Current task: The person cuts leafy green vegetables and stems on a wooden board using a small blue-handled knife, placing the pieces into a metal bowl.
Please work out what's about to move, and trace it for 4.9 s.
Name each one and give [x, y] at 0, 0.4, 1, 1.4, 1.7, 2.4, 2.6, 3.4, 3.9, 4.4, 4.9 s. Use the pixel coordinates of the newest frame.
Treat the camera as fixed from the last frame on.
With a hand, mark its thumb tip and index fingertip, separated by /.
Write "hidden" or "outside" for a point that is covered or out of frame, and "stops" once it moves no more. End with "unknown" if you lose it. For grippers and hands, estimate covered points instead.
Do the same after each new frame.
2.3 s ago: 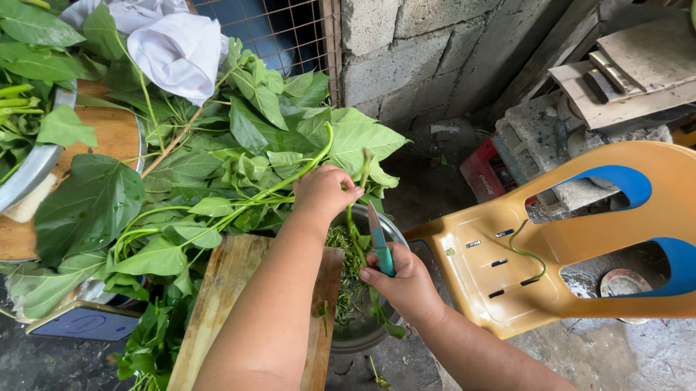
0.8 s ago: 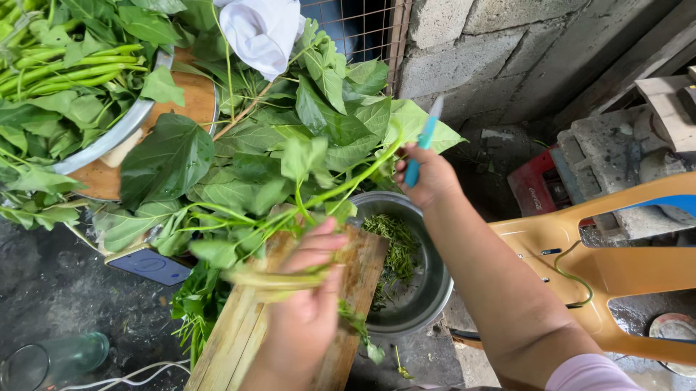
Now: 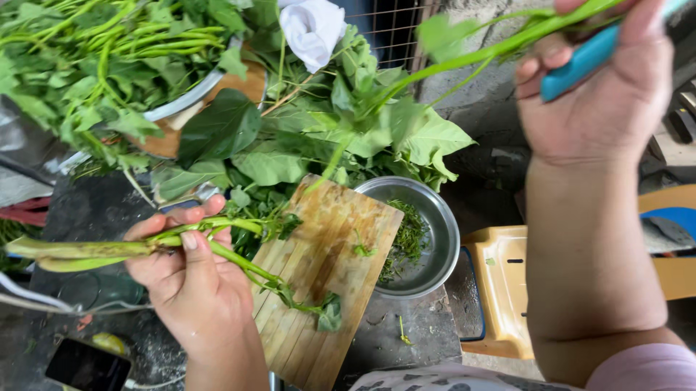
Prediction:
small blue-handled knife: [604, 46] [342, 70] [346, 133] [427, 207] [429, 239] [332, 306] [315, 315] [375, 291] [399, 301] [406, 326] [354, 364]
long leafy vine with hooked end: [457, 63] [354, 129] [259, 189] stops
thick curved green stem: [212, 225] [210, 272] [230, 274] [272, 162] [276, 195] [281, 310] [284, 303] [286, 297] [177, 200] [345, 258] [343, 267]
thin green stem with small leaves: [256, 272] [246, 325] [260, 332] [335, 223] [307, 194] [305, 336] [322, 319] [310, 323] [227, 237] [379, 303] [380, 294]
small dark green leaf with stalk: [329, 313] [338, 320] [323, 323] [316, 270] stops
left hand: [197, 231]/[159, 224] [194, 284]/[163, 271] [218, 283]/[200, 271] [315, 167]/[310, 147] [265, 201]/[241, 189] [270, 358]/[261, 337] [289, 371]/[286, 345] [238, 373]/[233, 349] [136, 265]/[121, 249] [308, 336]/[317, 314] [319, 332]/[319, 329]
right hand: [619, 16]/[574, 29] [322, 108]/[322, 91] [333, 163]/[337, 148] [419, 217]/[412, 213] [421, 256]/[415, 245] [319, 338]/[317, 311] [308, 347]/[307, 322] [360, 318]/[364, 299] [382, 327]/[383, 310] [404, 352]/[402, 333] outside/[360, 355]

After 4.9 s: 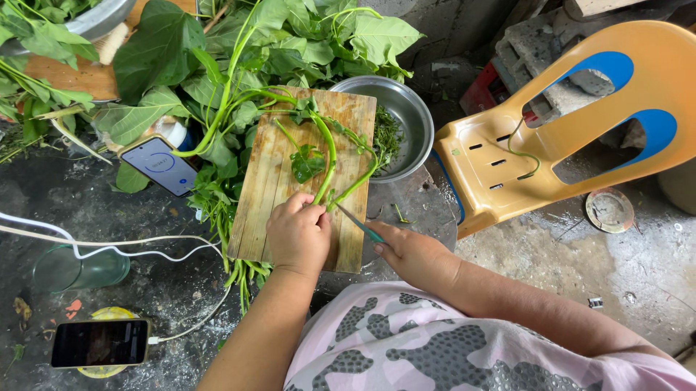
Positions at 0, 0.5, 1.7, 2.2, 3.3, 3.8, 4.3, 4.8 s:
small blue-handled knife: [365, 228] [352, 225] [352, 221] [329, 226] [309, 234] [306, 238] [300, 234] [300, 234]
thick curved green stem: [331, 150] [327, 149] [314, 146] [299, 153] [297, 157] [301, 156] stops
left hand: [324, 216]/[324, 214] [323, 217]/[323, 214] [303, 220]/[297, 212] [293, 242]/[290, 224] [279, 255]/[282, 243] [281, 252]/[283, 240] [290, 252]/[292, 242] [293, 248]/[294, 239]
right hand: [376, 247]/[368, 221] [368, 251]/[357, 222] [367, 240]/[354, 219] [344, 249]/[327, 217] [350, 236]/[316, 232] [356, 244]/[313, 232] [349, 245]/[309, 233] [348, 238]/[311, 230]

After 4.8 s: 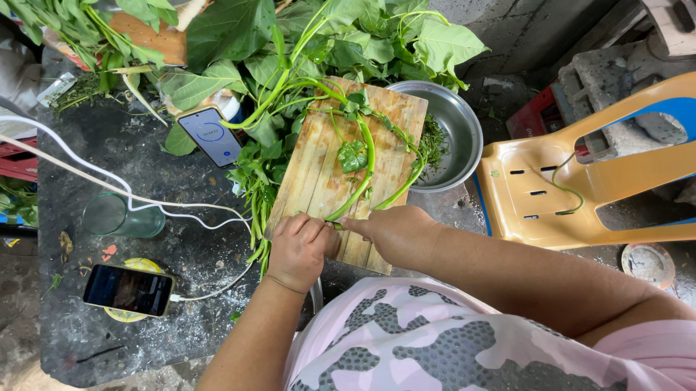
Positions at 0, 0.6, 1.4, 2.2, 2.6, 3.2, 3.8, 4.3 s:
small blue-handled knife: [337, 224] [356, 221] [355, 221] [351, 227] [337, 226] [348, 225] [342, 220] [382, 217]
thick curved green stem: [370, 143] [371, 144] [384, 141] stops
left hand: [328, 236]/[331, 228] [329, 237]/[334, 230] [337, 242]/[338, 225] [325, 224]/[293, 234] [317, 223]/[285, 239] [316, 219]/[287, 225] [308, 234]/[294, 209] [359, 233]/[371, 224]
right hand: [384, 237]/[348, 222] [372, 230]/[350, 215] [398, 228]/[363, 218] [406, 246]/[364, 223] [389, 245]/[348, 221] [397, 253]/[357, 223] [347, 242]/[344, 219] [380, 249]/[384, 224]

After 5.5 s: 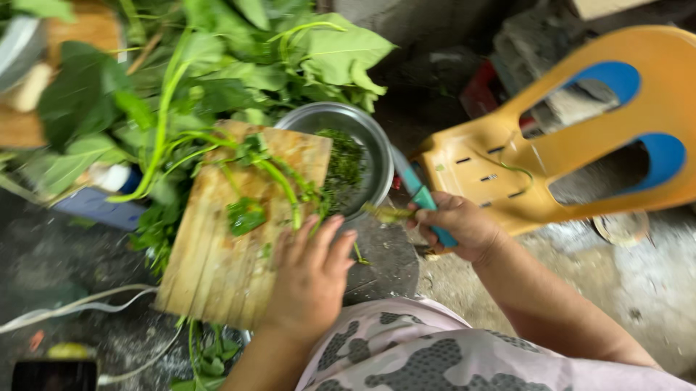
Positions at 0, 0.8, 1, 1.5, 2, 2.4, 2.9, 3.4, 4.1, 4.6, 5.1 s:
small blue-handled knife: [422, 198] [363, 247] [371, 249] [371, 261] [339, 253] [287, 251] [264, 272] [265, 261] [307, 190] [328, 179] [336, 196]
wooden cutting board: [250, 223] [240, 242] [197, 270] stops
thick curved green stem: [277, 176] [277, 176] [277, 176] [287, 179] [221, 208] [114, 239] [107, 237] [144, 232] outside [81, 233] [175, 218]
thin green stem with small leaves: [310, 190] [310, 190] [310, 190] [310, 190] [310, 190] [310, 190] [310, 190] [310, 190] [312, 199] [324, 201] [325, 213]
left hand: [349, 264]/[348, 236] [169, 247]/[154, 247] [185, 234]/[169, 220] [302, 203]/[284, 207] [226, 248]/[238, 243] [118, 283]/[131, 268] [95, 281]/[113, 265] [150, 267]/[154, 257] [51, 292]/[44, 277] [129, 276]/[126, 261] [196, 262]/[182, 243]
right hand: [426, 212]/[420, 207] [357, 259]/[353, 252] [364, 261]/[361, 251] [361, 276]/[361, 264] [338, 275]/[334, 263] [291, 280]/[292, 270] [276, 290]/[273, 266] [276, 282]/[274, 262] [305, 210]/[315, 198] [318, 202]/[322, 195] [321, 214]/[324, 205]

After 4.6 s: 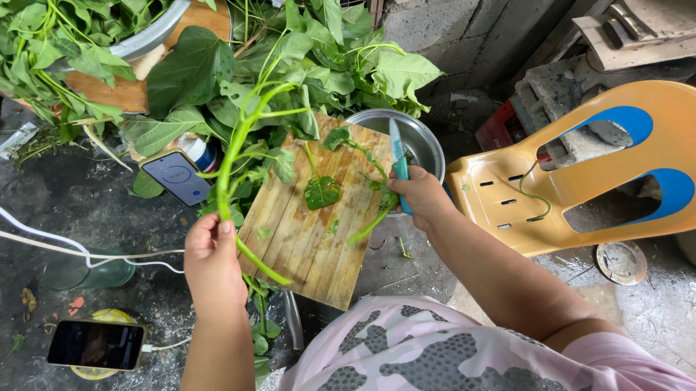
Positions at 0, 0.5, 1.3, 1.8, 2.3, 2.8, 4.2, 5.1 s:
small blue-handled knife: [400, 165] [410, 178] [442, 181] [398, 180] [393, 167] [386, 197] [348, 221] [369, 225]
thick curved green stem: [226, 168] [295, 170] [282, 188] stops
thin green stem with small leaves: [388, 187] [396, 194] [427, 207] [386, 216] [375, 207] [331, 174] [341, 175] [339, 188]
left hand: [230, 224]/[227, 212] [279, 223]/[267, 207] [249, 211]/[248, 193] [290, 224]/[280, 213] [361, 240]/[351, 226] [330, 217]/[321, 213] [340, 229]/[334, 220] [309, 234]/[316, 224]
right hand: [389, 184]/[391, 179] [396, 191]/[397, 185] [431, 198]/[432, 192] [382, 209]/[388, 195] [373, 186]/[379, 176] [375, 220]/[376, 209] [367, 264]/[360, 224] [379, 248]/[375, 219]

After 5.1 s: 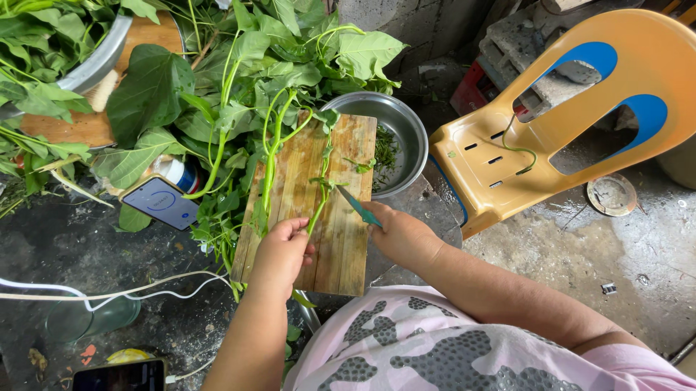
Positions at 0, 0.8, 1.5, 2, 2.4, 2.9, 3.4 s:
small blue-handled knife: [362, 211] [321, 179] [337, 164] [336, 175] [329, 191] [346, 193] [330, 212]
thick curved green stem: [269, 179] [269, 179] [269, 179] [269, 179] [269, 179] [269, 179] [224, 212]
thin green stem with small leaves: [325, 179] [325, 181] [149, 191] hidden hidden hidden hidden
left hand: [305, 232]/[309, 220] [317, 240]/[314, 230] [143, 281]/[143, 260] [225, 269]/[213, 254] [327, 231]/[313, 218] [224, 240]/[209, 233] [267, 231]/[260, 235]
right hand: [376, 231]/[367, 203] [343, 193]/[334, 178] [338, 188]/[341, 172] [333, 209]/[336, 191] [323, 222]/[324, 205] [342, 218]/[343, 204] [335, 229]/[335, 228]

